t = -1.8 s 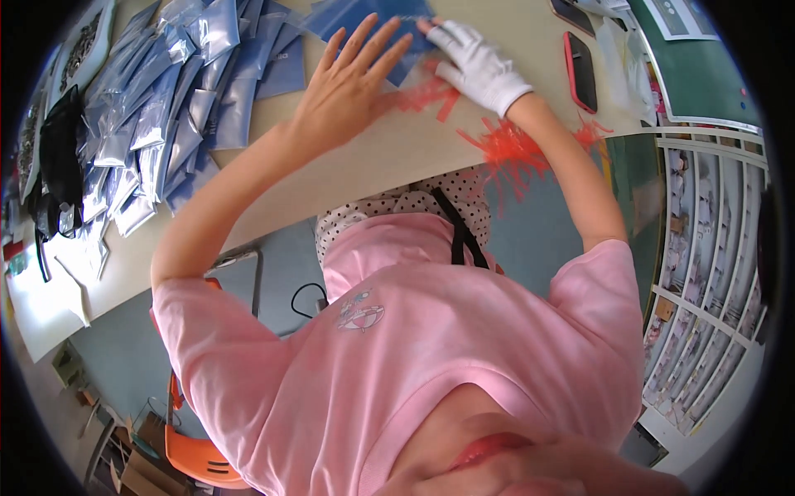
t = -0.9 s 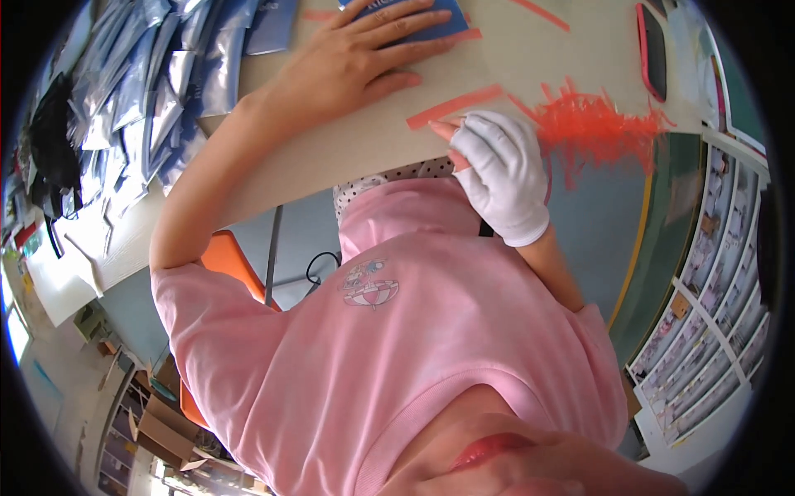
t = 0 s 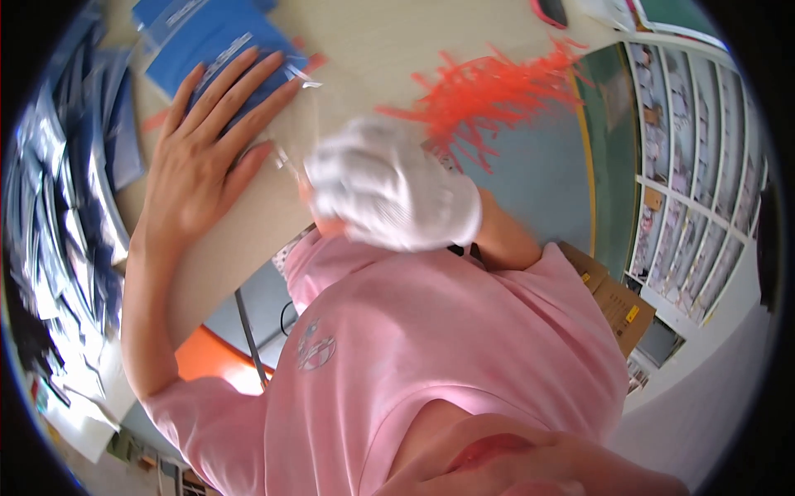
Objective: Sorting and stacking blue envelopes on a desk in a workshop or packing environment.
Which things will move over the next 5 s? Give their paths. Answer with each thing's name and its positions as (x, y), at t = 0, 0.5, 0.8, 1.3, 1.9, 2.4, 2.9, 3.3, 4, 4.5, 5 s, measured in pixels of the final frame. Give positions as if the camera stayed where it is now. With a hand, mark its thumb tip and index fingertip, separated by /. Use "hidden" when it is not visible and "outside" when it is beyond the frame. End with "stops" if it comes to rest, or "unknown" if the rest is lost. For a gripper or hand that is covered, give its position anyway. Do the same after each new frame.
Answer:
blue envelope in clear sleeve: (224, 56) (220, 74) (242, 118) (264, 141) (268, 139) (269, 140) (261, 140) (214, 176) (204, 255) stops
blue envelope in clear sleeve: (176, 15) (176, 15) (176, 15) (176, 15) (176, 15) (176, 15) (176, 15) (176, 15) (300, 66) (239, 53) (236, 75)
left hand: (257, 144)/(288, 82) (245, 158)/(283, 105) (263, 215)/(288, 151) (258, 206)/(269, 162) (247, 192)/(201, 95) (268, 163)/(208, 139) (247, 188)/(226, 101) (211, 234)/(200, 175) (296, 146)/(311, 76) (274, 151)/(305, 91) (252, 171)/(276, 119)
right hand: (343, 227)/(327, 209) (488, 72)/(498, 61) (479, 136)/(497, 132) (348, 173)/(354, 158) (326, 127)/(334, 113) (324, 130)/(335, 116) (299, 174)/(281, 126) (314, 110)/(300, 54) (333, 182)/(305, 170) (413, 248)/(405, 238) (514, 63)/(524, 51)

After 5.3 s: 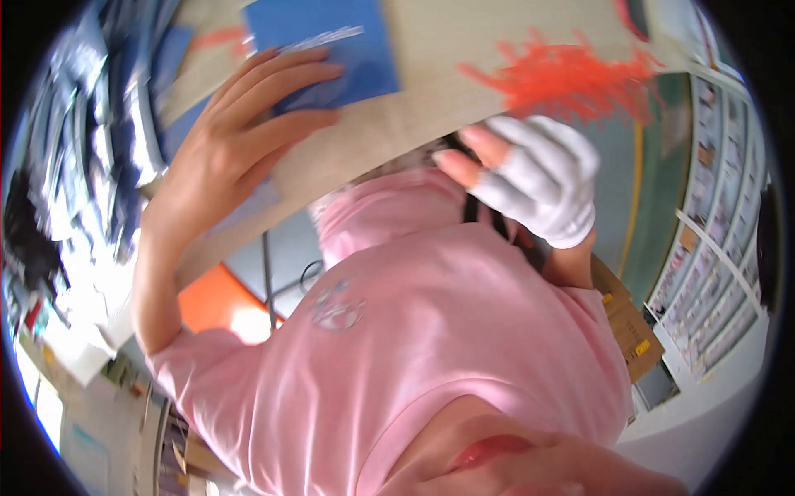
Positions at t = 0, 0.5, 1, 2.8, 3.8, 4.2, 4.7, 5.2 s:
blue envelope in clear sleeve: (325, 43) (331, 73) (329, 58) (228, 114) (190, 105) stops
blue envelope in clear sleeve: outside outside outside outside (351, 9) (350, 11) (334, 47) (358, 74)
left hand: (293, 137)/(329, 104) (298, 131)/(308, 67) (285, 112)/outside (197, 176)/(193, 132) (333, 73)/(384, 34) (320, 93)/(365, 48) (305, 129)/(333, 76) (308, 131)/(343, 105)
right hand: (484, 147)/(480, 142) (407, 103)/(421, 85) (405, 65)/(423, 50) (392, 58)/(388, 22) (369, 147)/(362, 125) (634, 64)/(627, 61) (471, 138)/(472, 135) (433, 171)/(440, 165)

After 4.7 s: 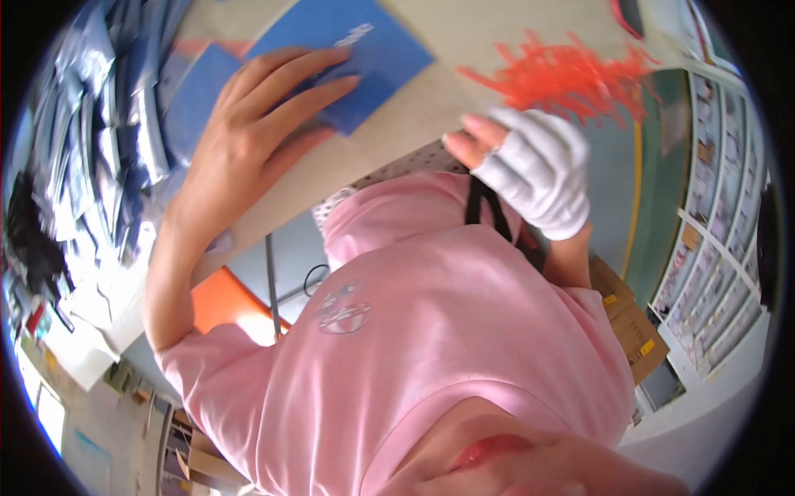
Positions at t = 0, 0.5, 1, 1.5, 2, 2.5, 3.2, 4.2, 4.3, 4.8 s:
blue envelope in clear sleeve: (342, 52) (367, 78) (358, 72) (369, 72) (376, 72) (372, 73) (366, 65) (146, 151) stops
blue envelope in clear sleeve: outside outside outside outside outside outside outside outside outside (366, 43)
left hand: (313, 131)/(341, 80) (315, 133)/(350, 108) (341, 148)/(324, 106) (298, 124)/(323, 18) (342, 98)/(329, 2) (327, 110)/(333, 20) (304, 98)/(296, 3) (238, 142)/(246, 108) (264, 137)/(284, 91) (340, 109)/(361, 41)
right hand: (473, 139)/(474, 136) (437, 172)/(444, 165) (432, 86)/(452, 22) (428, 89)/(447, 18) (433, 91)/(450, 18) (438, 88)/(462, 22) (380, 164)/(364, 90) (404, 102)/(393, 66) (418, 133)/(399, 99) (381, 162)/(363, 138)

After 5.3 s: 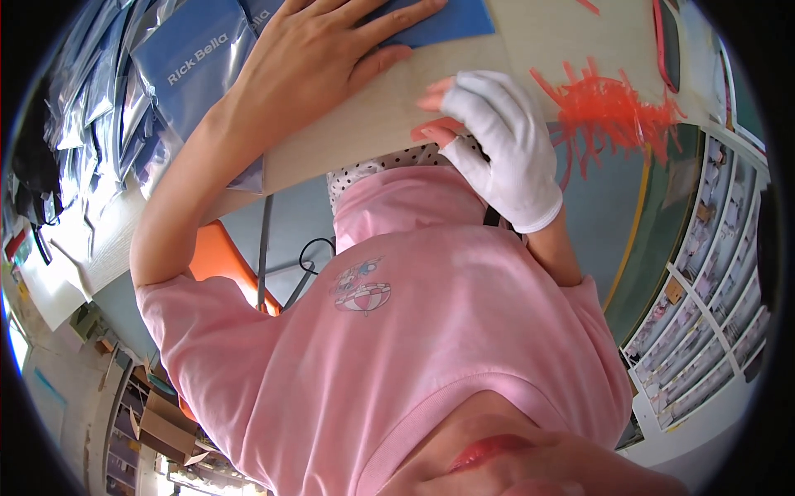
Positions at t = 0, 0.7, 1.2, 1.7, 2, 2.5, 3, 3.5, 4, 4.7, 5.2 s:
blue envelope in clear sleeve: (435, 17) outside (428, 1) (422, 14) (419, 22) (430, 40) (422, 30) (423, 30) (432, 31) (474, 124) outside
left hand: (402, 54)/outside (379, 44)/outside unknown
right hand: (436, 131)/(440, 108) (419, 157)/(423, 137) (632, 114)/(639, 114) (623, 102)/(632, 101) (569, 148)/(586, 150) (488, 99)/(497, 89) (487, 81)/(503, 69) (487, 84)/(503, 70) (507, 59)/(549, 23) (479, 153)/(491, 149) (426, 113)/(418, 63)

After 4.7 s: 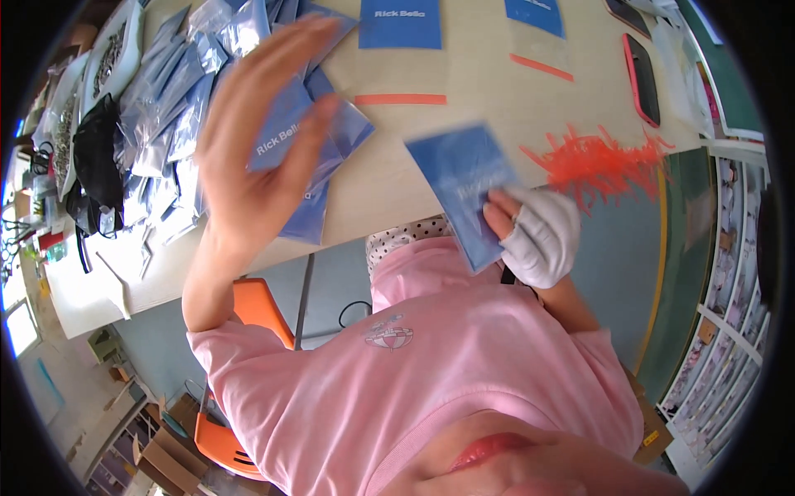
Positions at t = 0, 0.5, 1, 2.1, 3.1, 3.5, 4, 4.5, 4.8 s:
blue envelope in clear sleeve: (470, 192) (242, 76) stops
blue envelope in clear sleeve: (400, 20) (411, 62) (435, 93) (434, 126) (433, 132) (434, 132) (434, 133) (432, 126) (431, 126)
left hand: (318, 98)/(323, 34) (395, 100)/(419, 73) (433, 135)/(466, 104) (420, 181)/(462, 137) (420, 152)/(433, 88) (424, 151)/(435, 97) (420, 147)/(434, 95) (407, 152)/(433, 87) (410, 154)/(433, 78)
right hand: (484, 216)/(489, 210) (446, 190)/(437, 152) (454, 207)/(453, 189) (492, 202)/(500, 196) (481, 157)/(491, 153) (480, 158)/(490, 152) (479, 158)/(491, 146) (418, 196)/(409, 145) (463, 126)/(472, 78)

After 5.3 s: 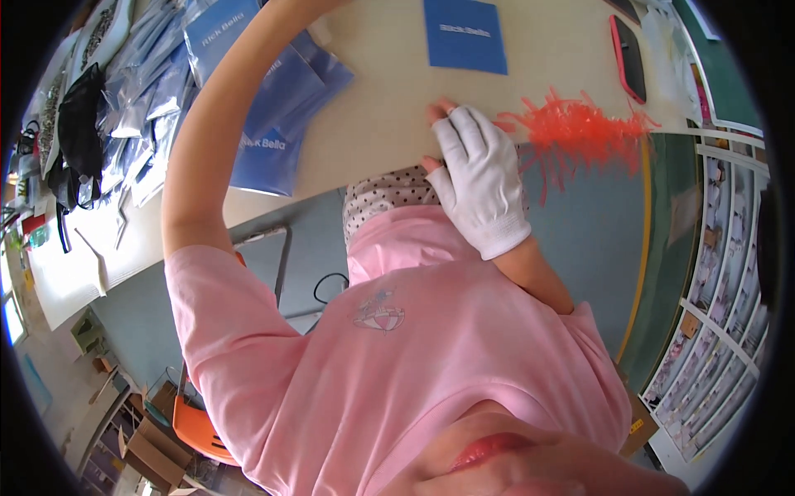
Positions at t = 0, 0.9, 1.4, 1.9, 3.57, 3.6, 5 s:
blue envelope in clear sleeve: (465, 33) (451, 63) (449, 57) (452, 51) (416, 68) (416, 70) (414, 45)
left hand: outside (450, 104)/(475, 68) (447, 101)/(471, 66) (435, 94)/(473, 67) (379, 119)/(415, 32) (375, 118)/(416, 31) (393, 106)/(409, 26)
right hand: (432, 153)/(439, 112) (454, 170)/(457, 153) (478, 173)/(484, 155) (473, 206)/(483, 185) (472, 104)/(483, 97) (472, 105)/(483, 98) (416, 129)/(414, 74)

